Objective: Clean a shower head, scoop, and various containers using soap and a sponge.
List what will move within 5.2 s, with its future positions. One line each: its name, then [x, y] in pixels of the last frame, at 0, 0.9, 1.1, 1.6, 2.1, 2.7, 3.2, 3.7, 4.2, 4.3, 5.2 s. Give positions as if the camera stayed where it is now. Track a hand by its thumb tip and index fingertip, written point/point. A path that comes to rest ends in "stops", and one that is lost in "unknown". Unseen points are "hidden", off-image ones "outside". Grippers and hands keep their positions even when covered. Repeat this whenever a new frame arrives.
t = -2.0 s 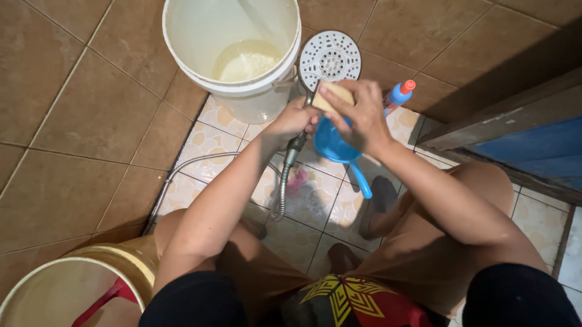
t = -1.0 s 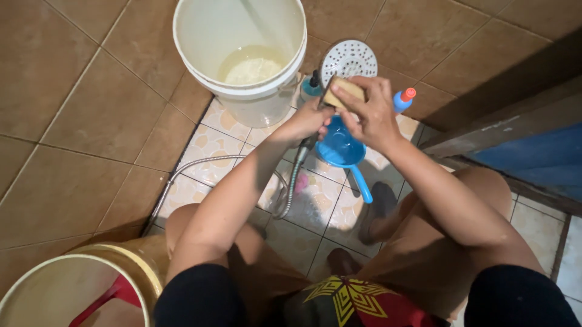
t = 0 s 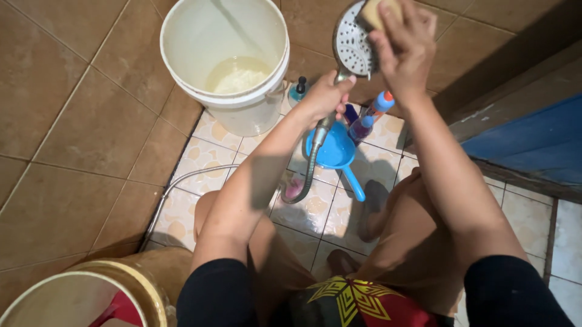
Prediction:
chrome shower head with hose: [361, 40] [317, 43] [325, 16] [331, 35] [292, 42] [273, 38] [237, 40] [238, 79] [232, 59] [230, 77] [243, 60]
wooden scrub brush: [380, 13] [322, 0] [304, 32] outside [300, 8] [273, 18] [231, 71] [235, 63] [223, 97] [223, 60] [231, 43]
left hand: [354, 78]/[350, 82] [321, 72]/[316, 80] [316, 74]/[314, 76] [325, 75]/[319, 81] [301, 74]/[299, 76] [284, 75]/[281, 81] [250, 99]/[250, 98] [252, 115]/[252, 118] [244, 117]/[248, 118] [245, 113]/[248, 117] [254, 95]/[258, 98]
right hand: [372, 35]/[383, 6] [315, 27]/outside [307, 51]/[302, 26] [348, 1]/outside [297, 40]/[294, 10] [273, 49]/[266, 21] [238, 91]/[225, 67] [238, 86]/[228, 57] [231, 118]/[215, 105] [232, 86]/[216, 62] [236, 75]/[221, 47]

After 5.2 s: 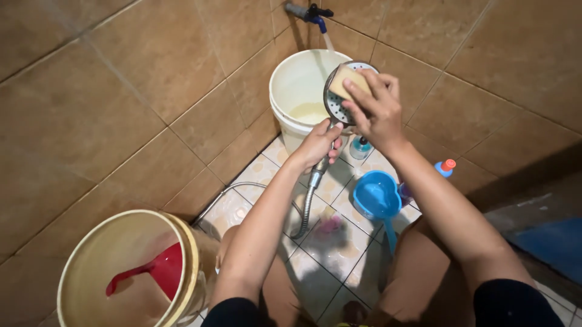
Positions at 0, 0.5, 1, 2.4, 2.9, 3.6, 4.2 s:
chrome shower head with hose: [344, 100] [361, 86] [357, 102] [403, 95] [408, 86] [388, 78] [390, 83]
wooden scrub brush: [350, 84] [337, 108] [378, 75] [437, 62] [450, 64] [397, 103] [400, 102]
left hand: [343, 126]/[343, 130] [344, 128]/[347, 129] [351, 130]/[353, 126] [385, 122]/[379, 128] [391, 115]/[387, 121] [375, 116]/[379, 113] [381, 119]/[378, 121]
right hand: [343, 104]/[344, 84] [340, 120]/[338, 102] [371, 94]/[377, 73] [425, 81]/[440, 61] [436, 85]/[450, 66] [391, 119]/[401, 99] [392, 113]/[399, 90]

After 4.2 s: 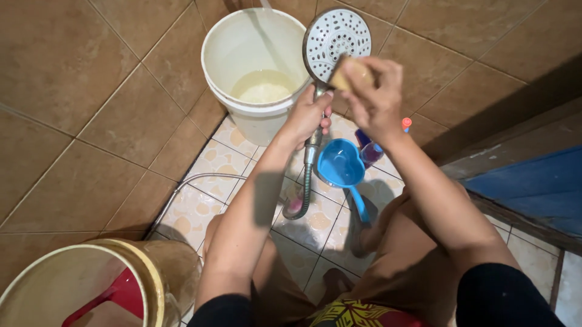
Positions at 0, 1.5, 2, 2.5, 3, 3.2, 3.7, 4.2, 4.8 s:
chrome shower head with hose: [337, 48] [351, 59] [350, 74] [346, 49] [335, 62] [328, 61] [321, 65] [314, 66] [307, 59]
wooden scrub brush: [352, 75] [321, 89] [378, 28] [325, 77] [360, 55] [344, 65] [347, 50] [334, 66] [327, 89]
left hand: [332, 93]/[330, 96] [324, 104]/[325, 99] [334, 108]/[327, 100] [322, 107]/[323, 112] [329, 105]/[318, 94] [324, 108]/[314, 91] [321, 114]/[317, 105] [322, 128]/[314, 111] [317, 121]/[314, 105]
right hand: [344, 89]/[348, 62] [322, 107]/[313, 87] [367, 52]/[378, 24] [324, 96]/[316, 80] [350, 77]/[362, 49] [336, 87]/[342, 61] [339, 73]/[347, 44] [331, 88]/[335, 64] [323, 108]/[323, 86]

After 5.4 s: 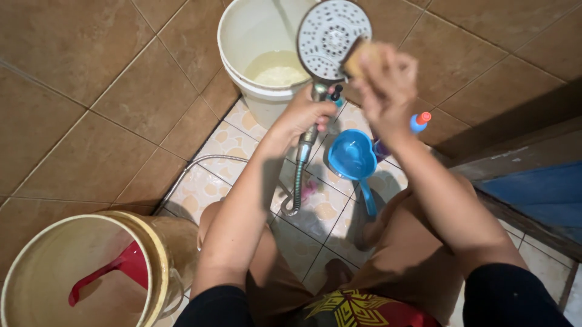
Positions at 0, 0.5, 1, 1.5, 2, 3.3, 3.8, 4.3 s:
chrome shower head with hose: [334, 41] [341, 49] [325, 40] [338, 53] [322, 41] [315, 43] [337, 65] [332, 63]
wooden scrub brush: [363, 58] [385, 27] [339, 82] [384, 30] [342, 73] [362, 77] [388, 30] [387, 31]
left hand: [337, 113]/[332, 94] [337, 120]/[333, 101] [329, 114]/[330, 97] [339, 128]/[336, 108] [331, 117]/[335, 103] [326, 108]/[315, 103] [327, 119]/[320, 114] [315, 111]/[313, 101]
right hand: [355, 82]/[364, 56] [372, 53]/[386, 24] [336, 98]/[337, 75] [374, 57]/[389, 26] [335, 96]/[340, 72] [351, 93]/[375, 56] [376, 52]/[402, 14] [381, 58]/[394, 31]

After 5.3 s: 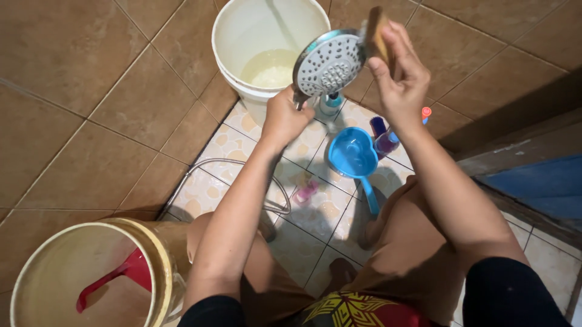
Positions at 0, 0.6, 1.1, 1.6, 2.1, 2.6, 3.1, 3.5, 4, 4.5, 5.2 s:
chrome shower head with hose: [330, 64] [340, 52] [336, 45] [337, 51] [360, 52] [343, 54] [335, 52] [344, 52] [339, 91] [330, 124] [318, 141]
wooden scrub brush: [376, 36] [318, 77] [322, 80] [369, 73] [371, 96] [358, 69] [352, 53] [338, 97] [383, 74] [334, 160] [313, 211]
blue bottle with orange cap: [423, 117] [423, 117] [423, 117] [423, 117] [423, 117] [423, 117] [423, 117] [423, 117] [423, 117] [423, 117] [404, 108]
left hand: [308, 107]/[310, 95] [319, 113]/[315, 98] [323, 122]/[321, 94] [324, 115]/[314, 84] [351, 128]/[344, 115] [345, 128]/[334, 119] [332, 145]/[334, 115] [327, 144]/[325, 119] [325, 155]/[317, 138] [316, 173]/[307, 165] [308, 176]/[303, 174]
right hand: [368, 61]/[381, 33] [326, 91]/[310, 78] [325, 100]/[308, 84] [381, 59]/[367, 48] [380, 57]/[365, 60] [361, 84]/[375, 50] [346, 82]/[349, 53] [331, 114]/[332, 89] [378, 79]/[385, 60] [332, 162]/[335, 147] [404, 126]/[430, 116]

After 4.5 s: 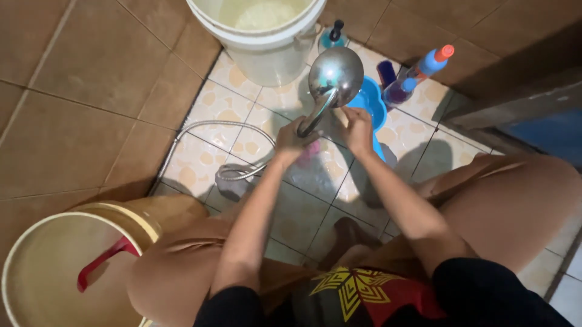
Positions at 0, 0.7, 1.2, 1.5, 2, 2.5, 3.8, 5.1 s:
chrome shower head with hose: [336, 78] [324, 90] [312, 87] [303, 100] [287, 128] hidden [233, 173] [233, 173]
wooden scrub brush: [340, 118] [319, 173] [319, 173] [319, 173] [319, 173] [319, 173] [319, 173] hidden
blue bottle with orange cap: [425, 67] [426, 59] [441, 43] [444, 32] [298, 149] [282, 177] [238, 191] [219, 196]
left hand: [321, 135]/[310, 126] [312, 138]/[307, 136] [306, 136]/[301, 133] [297, 136]/[291, 124] [293, 152]/[285, 141] [305, 127]/[304, 114] [292, 104]/[282, 91] [282, 132]/[285, 130]
right hand: [339, 122]/[341, 105] [420, 76]/[451, 62] [439, 48]/[472, 38] [439, 42]/[490, 20] [326, 138]/[340, 114] [317, 156]/[319, 132] [297, 143]/[296, 113] [287, 165]/[287, 138]

